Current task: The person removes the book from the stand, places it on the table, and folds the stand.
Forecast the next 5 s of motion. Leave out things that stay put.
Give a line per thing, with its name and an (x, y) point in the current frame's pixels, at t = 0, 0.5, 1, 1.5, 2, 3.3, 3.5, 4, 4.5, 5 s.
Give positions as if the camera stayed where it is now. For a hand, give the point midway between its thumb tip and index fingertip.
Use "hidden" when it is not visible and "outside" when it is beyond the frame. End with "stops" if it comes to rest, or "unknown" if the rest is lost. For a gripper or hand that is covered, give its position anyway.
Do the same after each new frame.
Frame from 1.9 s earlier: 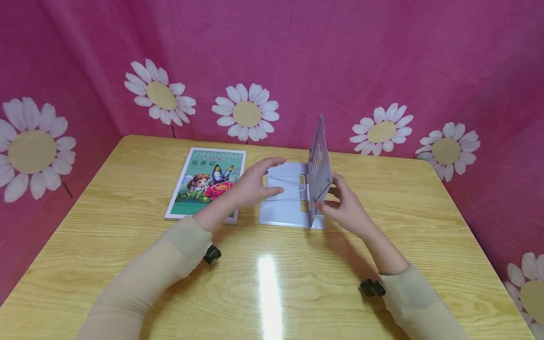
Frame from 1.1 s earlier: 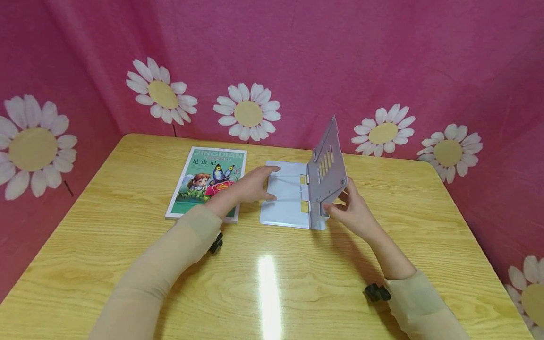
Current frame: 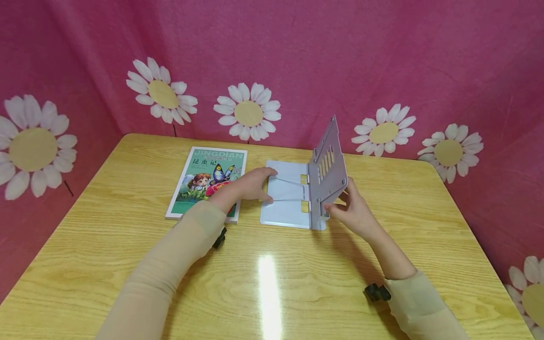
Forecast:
lavender folding book stand: (311, 185) (312, 186) (312, 185) (311, 185) (307, 186) (293, 182) (290, 182) (285, 182) stops
left hand: (279, 186) (279, 186) (279, 186) (273, 184) (258, 174) (275, 160) (276, 159) (271, 161) (268, 164) (260, 169)
right hand: (329, 187) (330, 187) (330, 187) (327, 187) (318, 187) (297, 191) (294, 192) (288, 194) (289, 196) (305, 190)

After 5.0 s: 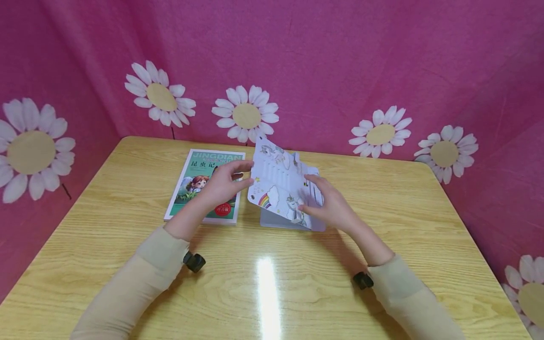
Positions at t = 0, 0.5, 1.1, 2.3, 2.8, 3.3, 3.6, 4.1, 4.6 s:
lavender folding book stand: (283, 186) (284, 188) (282, 189) (287, 195) stops
left hand: (258, 171) (255, 175) (250, 181) (254, 191) (254, 194) (254, 196) (254, 195) (277, 203) (297, 215)
right hand: (303, 191) (314, 186) (314, 190) (322, 191) (322, 191) (319, 192) (317, 193) (315, 194) unknown

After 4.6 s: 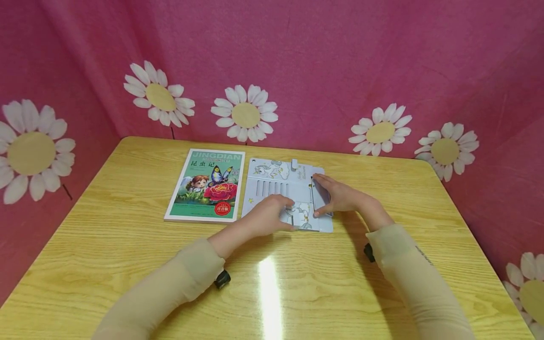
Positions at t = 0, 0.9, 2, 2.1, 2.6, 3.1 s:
left hand: (297, 214) (300, 219) (300, 167) stops

